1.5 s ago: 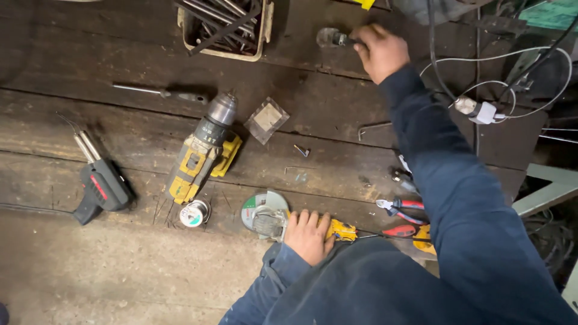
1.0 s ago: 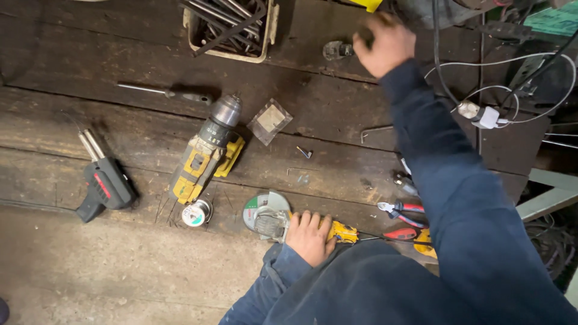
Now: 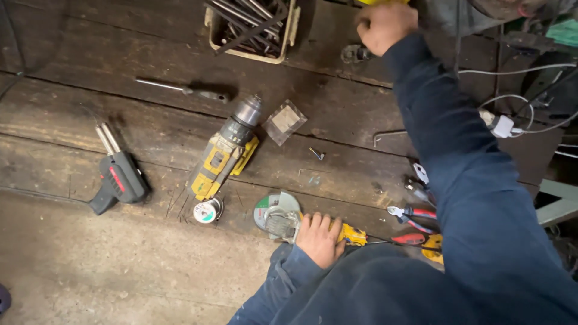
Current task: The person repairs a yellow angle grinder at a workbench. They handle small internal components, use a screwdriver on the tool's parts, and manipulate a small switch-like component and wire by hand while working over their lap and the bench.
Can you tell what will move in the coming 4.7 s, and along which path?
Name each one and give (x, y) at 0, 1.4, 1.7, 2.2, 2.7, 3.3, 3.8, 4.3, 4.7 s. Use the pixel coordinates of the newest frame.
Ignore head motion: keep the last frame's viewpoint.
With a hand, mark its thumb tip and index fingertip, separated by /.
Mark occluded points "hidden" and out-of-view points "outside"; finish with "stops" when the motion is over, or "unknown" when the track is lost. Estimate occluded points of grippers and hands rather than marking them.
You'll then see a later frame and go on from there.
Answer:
yellow angle grinder: (304, 226) (302, 218) (306, 214) (306, 198) (330, 221) stops
red-handled screwdriver: (404, 239) (404, 239) (404, 239) (404, 239) (404, 239) (404, 239) (465, 275) (492, 285) (465, 276)
tiny switch-like grinder component: hidden hidden hidden (407, 163) (401, 297) (396, 307) (402, 299) (406, 288) (402, 308)
left hand: (343, 243)/(338, 219) (344, 240)/(340, 217) (347, 236)/(342, 215) (353, 241)/(356, 217) (400, 298)/(405, 287) (390, 306)/(390, 302) (397, 298)/(400, 292) (401, 285)/(402, 278) (396, 306)/(401, 302)
right hand: (361, 22)/(360, 19) (352, 76)/(353, 71) (334, 66)/(341, 67) (394, 164)/(399, 160) (406, 304)/(408, 300) (419, 306)/(418, 296) (475, 285)/(470, 271) (499, 293)/(504, 287) (468, 282)/(466, 270)

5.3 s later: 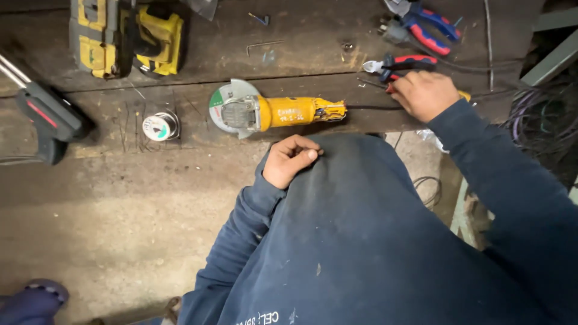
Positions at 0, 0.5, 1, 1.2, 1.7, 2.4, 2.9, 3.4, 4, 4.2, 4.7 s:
red-handled screwdriver: (387, 88) (422, 71) (345, 150) (346, 152) (344, 154) (332, 144) (320, 135) (327, 134) (317, 129) stops
tiny switch-like grinder component: (320, 153) (299, 141) (297, 139) (296, 143) (298, 149) (304, 148) (299, 146) (297, 143) (296, 142) (294, 141) (291, 140)
left hand: (312, 154)/(315, 150) (291, 141)/(295, 134) (290, 143)/(293, 133) (289, 145)/(293, 137) (293, 150)/(296, 144) (301, 149)/(305, 144) (296, 151)/(302, 145) (294, 148)/(300, 141) (294, 145)/(301, 138) (289, 144)/(299, 136) (281, 142)/(293, 135)
right hand: (391, 97)/(396, 89) (418, 77)/(411, 74) (354, 172)/(345, 140) (357, 167)/(347, 142) (358, 165)/(346, 145) (352, 160)/(340, 138) (345, 145)/(338, 130) (348, 141)/(342, 130) (343, 148)/(333, 120) (345, 151)/(337, 122) (349, 150)/(343, 123)

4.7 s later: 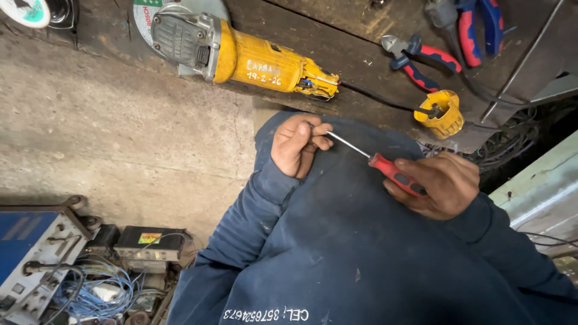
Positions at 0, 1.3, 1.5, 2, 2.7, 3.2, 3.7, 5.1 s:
thin L-shaped metal pick: outside outside hidden hidden hidden hidden (310, 118) (307, 114)
tiny switch-like grinder component: (313, 127) (258, 155) (253, 148) (253, 156) (271, 149) (257, 145) (314, 135) (307, 118)
left hand: (302, 126)/(317, 121) (254, 158)/(258, 150) (250, 153)/(253, 146) (246, 159)/(248, 156) (262, 155)/(265, 146) (252, 148)/(256, 137) (305, 138)/(310, 127) (302, 121)/(309, 114)
right hand: (386, 181)/(402, 161) outside outside outside (318, 43)/(312, 24) (329, 43)/(329, 29) (384, 159)/(382, 153) (336, 145)/(340, 136)

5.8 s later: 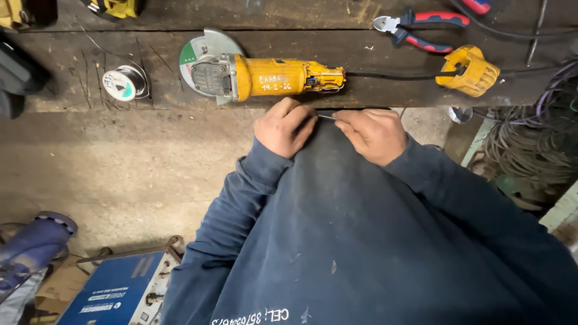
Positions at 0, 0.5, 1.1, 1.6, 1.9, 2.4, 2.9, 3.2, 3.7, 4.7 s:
yellow angle grinder: (262, 76) (262, 76) (262, 76) (262, 76) (262, 76) (266, 85) (283, 83) (283, 86) (270, 81) (252, 91)
thin L-shaped metal pick: (327, 117) (321, 103) (318, 100) (319, 99) (318, 101) (347, 113) (340, 114) (340, 114) (334, 114) (322, 115)
tiny switch-like grinder component: (315, 115) (315, 97) (314, 95) (314, 96) (314, 97) hidden hidden hidden hidden hidden
left hand: (314, 119)/(310, 110) (313, 104)/(311, 93) (312, 103)/(309, 93) (309, 103)/(307, 94) (305, 108)/(308, 95) (323, 106)/(324, 98) (320, 106)/(326, 97) (321, 108)/(328, 98) (316, 99)/(322, 90) (314, 106)/(319, 96)
right hand: (338, 126)/(338, 117) (327, 117)/(327, 106) (328, 117)/(323, 104) (326, 114)/(323, 101) (321, 110)/(328, 103) (326, 114)/(339, 110) (330, 112)/(333, 105) (327, 106)/(339, 105) (357, 129)/(345, 113) (332, 116)/(346, 113)

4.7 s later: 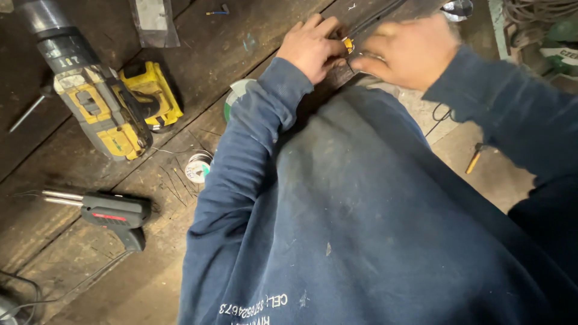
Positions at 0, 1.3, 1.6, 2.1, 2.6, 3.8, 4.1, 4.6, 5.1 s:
yellow angle grinder: (284, 77) (284, 70) (284, 73) (286, 74) (279, 90) (322, 43) (288, 67) (311, 86) (292, 73)
left hand: (342, 65)/(342, 54) (344, 59)/(343, 50) (345, 60)/(346, 52) (346, 65)/(347, 54) (329, 82)/(330, 76) (334, 47)/(332, 41) (335, 53)/(337, 45) (349, 50)/(352, 44) (275, 30)/(261, 9)
right hand: (358, 58)/(372, 52) (356, 47)/(367, 50) (374, 51)/(382, 40) (357, 74)/(365, 55) (343, 85)/(351, 70) (332, 28)/(350, 31) (344, 43)/(360, 43) (365, 39)/(388, 32) (368, 56)/(369, 46)

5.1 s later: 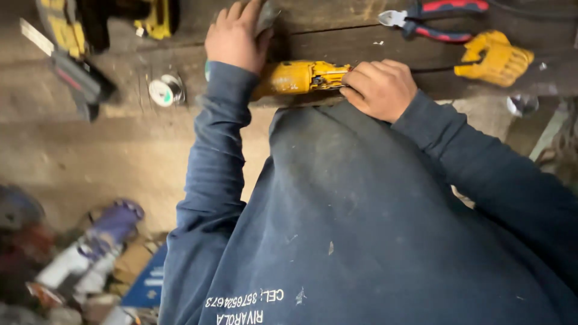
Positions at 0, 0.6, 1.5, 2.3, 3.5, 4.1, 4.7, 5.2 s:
left hand: (269, 34)/(262, 10) (320, 81)/(317, 70) (324, 81)/(322, 74) (319, 78)/(319, 69) (319, 75)/(317, 71) (318, 75)/(317, 72) (318, 75)/(315, 70) (317, 84)/(317, 76)
right hand: (343, 94)/(347, 85) (339, 83)/(344, 79) (335, 78)/(336, 66) (333, 83)/(332, 77) (327, 83)/(330, 80) (328, 80)/(331, 75) (327, 79)/(329, 75) (334, 70)/(335, 65)

